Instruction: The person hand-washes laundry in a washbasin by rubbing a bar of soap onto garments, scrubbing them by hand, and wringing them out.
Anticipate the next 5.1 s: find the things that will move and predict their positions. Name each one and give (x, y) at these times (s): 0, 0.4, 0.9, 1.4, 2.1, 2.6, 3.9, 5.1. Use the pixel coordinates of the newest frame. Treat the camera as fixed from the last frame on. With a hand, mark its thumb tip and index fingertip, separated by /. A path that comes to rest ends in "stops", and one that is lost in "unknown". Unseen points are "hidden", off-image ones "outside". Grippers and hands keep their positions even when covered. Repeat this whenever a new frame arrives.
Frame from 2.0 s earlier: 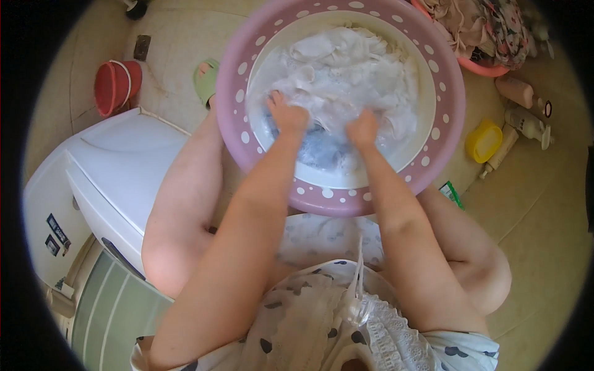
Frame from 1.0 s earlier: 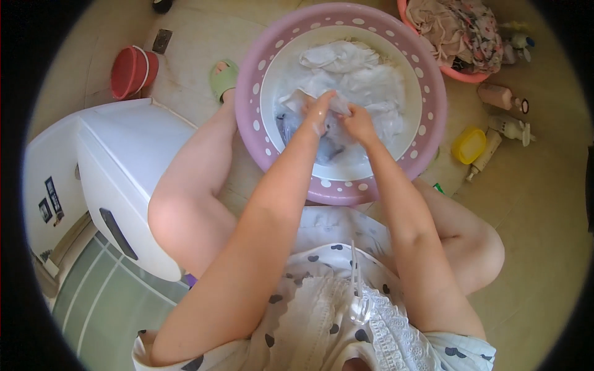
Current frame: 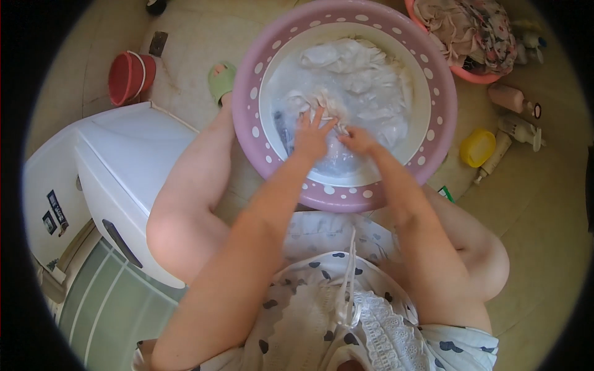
white and beige garment: (317, 109) (338, 119) (346, 102) (439, 129) (484, 113) (423, 100) (399, 125) (394, 161)
left hand: (322, 136)/(324, 110) (327, 140)/(324, 127) (316, 122)/(320, 83) (358, 165)/(388, 114) (385, 116)/(376, 93) (384, 138)/(402, 20) (412, 86)/(451, 92) (422, 190)/(433, 156)
right hand: (342, 131)/(347, 129) (361, 135)/(365, 131) (373, 121)/(364, 110) (522, 209)/(515, 190) (559, 114)/(559, 91) (487, 146)/(468, 106) (437, 49)/(420, 27) (420, 44)/(444, 78)

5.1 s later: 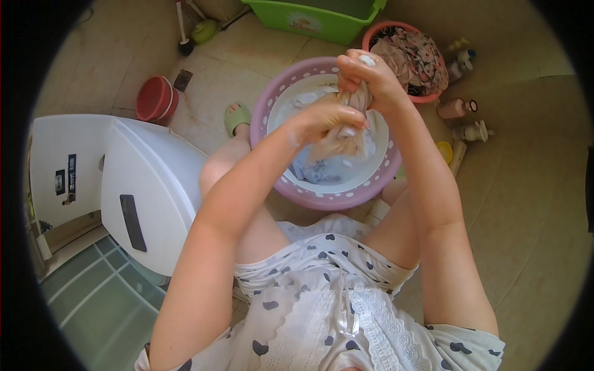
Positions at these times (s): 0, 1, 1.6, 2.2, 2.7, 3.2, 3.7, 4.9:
white and beige garment: (347, 111) (332, 90) (311, 64) (318, 73) (317, 73) (325, 65) (339, 74) (324, 76)
left hand: (364, 124)/(369, 116) (347, 88)/(343, 83) (320, 52)/(313, 48) (339, 73)/(341, 72) (342, 70)/(351, 70) (345, 74)/(346, 74) (319, 45)/(349, 61) (345, 118)/(341, 98)
right hand: (343, 61)/(357, 73) (343, 61)/(333, 61) (337, 101)/(333, 90) (345, 81)/(338, 73) (354, 71)/(353, 57) (357, 75)/(341, 68) (328, 73)/(323, 70) (319, 80)/(322, 67)

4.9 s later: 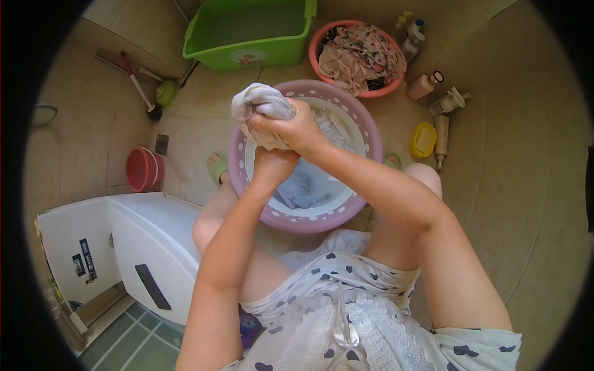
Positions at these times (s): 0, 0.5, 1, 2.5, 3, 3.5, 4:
white and beige garment: (265, 115) (288, 107) (278, 112) (299, 130) (291, 125) (346, 101) (351, 53)
left hand: (301, 145)/(292, 127) (308, 140)/(296, 136) (268, 112)/(277, 101) (316, 151)/(312, 149) (310, 143)/(308, 133) (322, 133)/(313, 116) (318, 120)/(299, 106)
right hand: (256, 125)/(257, 110) (283, 104)/(284, 101) (264, 111)/(266, 107) (279, 111)/(285, 116) (285, 96)/(283, 105) (344, 100)/(332, 96) (376, 49)/(393, 41)

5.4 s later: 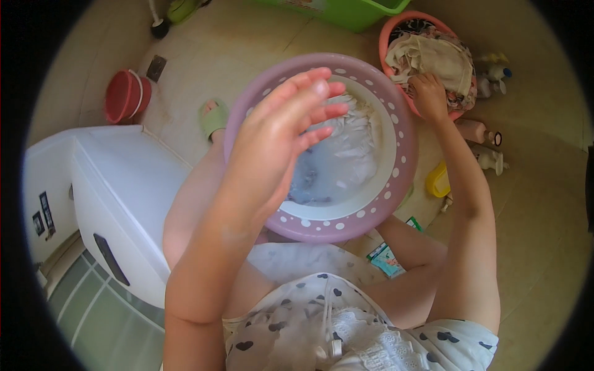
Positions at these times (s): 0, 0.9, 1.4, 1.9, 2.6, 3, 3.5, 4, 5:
blue-gray lace garment: (306, 183) (313, 176) (312, 220) (312, 207) (367, 182) (365, 155) (352, 143) (359, 163) (359, 151)
left hand: (330, 90)/(329, 75) (260, 71)/(282, 65) (342, 99)/(342, 96) (334, 130)/(347, 130) (360, 150)/(362, 132) (352, 138)/(363, 109) (325, 96)/(340, 62) (343, 129)/(355, 87) (321, 94)/(328, 96)
right hand: (414, 91)/(409, 86) (324, 179)/(328, 175) (332, 209)/(347, 211) (323, 184)/(337, 187) (386, 148)/(391, 124) (356, 157)/(368, 113) (364, 151)/(392, 114) (361, 157)/(377, 108) (378, 136)/(370, 114)

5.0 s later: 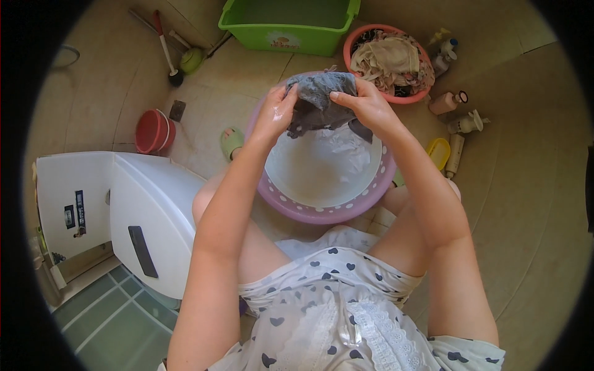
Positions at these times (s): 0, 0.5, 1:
blue-gray lace garment: (321, 102) (324, 120) (330, 115)
left hand: (298, 88)/(305, 92) (329, 97)/(334, 102) (313, 102)/(308, 110)
right hand: (333, 95)/(326, 87) (332, 92)/(326, 100) (350, 82)/(343, 93)

